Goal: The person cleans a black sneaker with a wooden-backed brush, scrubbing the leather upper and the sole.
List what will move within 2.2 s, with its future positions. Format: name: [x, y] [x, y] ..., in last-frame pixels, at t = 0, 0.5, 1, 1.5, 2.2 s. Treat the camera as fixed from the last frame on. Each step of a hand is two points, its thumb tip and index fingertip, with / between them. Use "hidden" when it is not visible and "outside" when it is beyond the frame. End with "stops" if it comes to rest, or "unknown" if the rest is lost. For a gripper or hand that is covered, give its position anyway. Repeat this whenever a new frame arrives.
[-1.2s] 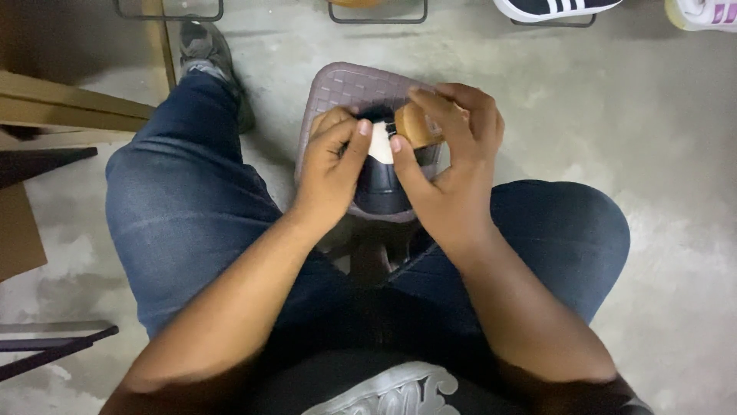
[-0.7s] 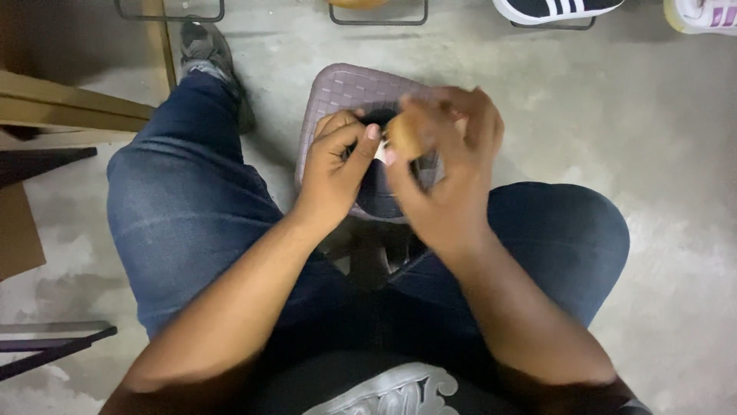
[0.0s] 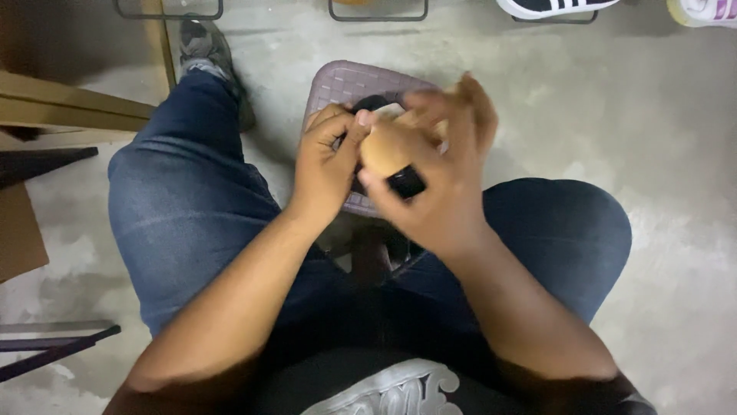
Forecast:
wooden-backed brush: [412, 134] [429, 129] [405, 140] [395, 145] [418, 134]
right hand: [363, 161]/[375, 121] [382, 150]/[396, 109] [363, 171]/[370, 135] [356, 176]/[354, 149] [375, 163]/[382, 123]

